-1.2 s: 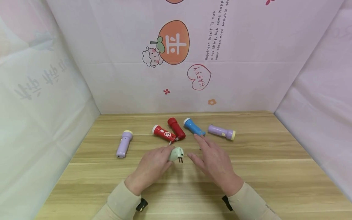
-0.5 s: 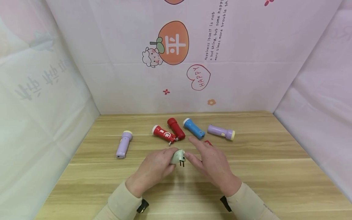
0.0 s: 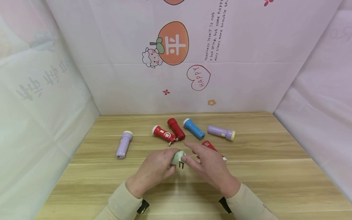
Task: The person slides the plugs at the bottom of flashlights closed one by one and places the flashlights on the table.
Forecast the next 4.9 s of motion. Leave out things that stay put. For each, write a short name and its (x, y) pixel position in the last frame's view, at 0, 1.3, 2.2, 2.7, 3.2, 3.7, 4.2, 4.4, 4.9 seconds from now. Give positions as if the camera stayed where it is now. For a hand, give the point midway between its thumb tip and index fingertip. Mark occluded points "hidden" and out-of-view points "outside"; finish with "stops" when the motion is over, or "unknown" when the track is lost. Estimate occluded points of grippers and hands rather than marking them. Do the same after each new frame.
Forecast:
right hand: (186, 151) (184, 157) (182, 160) stops

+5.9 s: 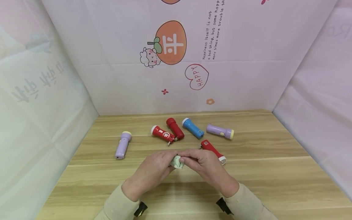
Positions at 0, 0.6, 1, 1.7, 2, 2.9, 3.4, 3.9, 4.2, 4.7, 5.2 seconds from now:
pale green flashlight: (175, 161) (175, 161) (174, 162) (174, 162) (173, 162) (167, 157) (161, 153) (154, 151) (150, 149) (145, 147) (143, 145)
left hand: (182, 161) (182, 161) (182, 161) (181, 162) (180, 161) (173, 155) (170, 151) (161, 148) (155, 146) (153, 144) (149, 142)
right hand: (182, 159) (182, 159) (181, 159) (181, 157) (180, 158) (187, 153) (192, 152) (195, 148) stops

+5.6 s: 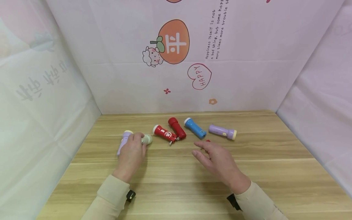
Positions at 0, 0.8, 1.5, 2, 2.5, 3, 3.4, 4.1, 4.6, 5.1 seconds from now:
pale green flashlight: (142, 144) (141, 145) (141, 147) (140, 147) (140, 146) (136, 145) stops
left hand: (147, 141) (143, 143) (143, 149) (144, 148) (146, 149) (142, 151) stops
right hand: (197, 148) (200, 146) (202, 146) (201, 146) (200, 146) (204, 146) stops

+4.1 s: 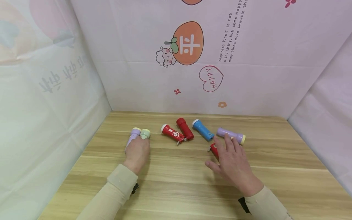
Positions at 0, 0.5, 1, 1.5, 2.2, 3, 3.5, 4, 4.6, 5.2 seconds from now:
left hand: (147, 147) (148, 147) (148, 147) (149, 146) (167, 137) (179, 131) (180, 131) (183, 135) (180, 137) (177, 141)

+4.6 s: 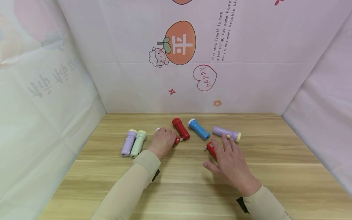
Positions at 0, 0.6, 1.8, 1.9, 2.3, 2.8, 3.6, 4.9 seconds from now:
red flashlight with white rim and round white logo: (168, 136) (167, 139) (166, 143) (166, 143) (169, 144) (173, 147) (179, 151) (183, 154)
left hand: (176, 137) (173, 141) (173, 144) (173, 144) (175, 144) (178, 145) (186, 151) (190, 155)
right hand: (212, 151) (212, 151) (211, 151) (211, 152) (211, 152) (208, 150) (206, 149) (204, 149)

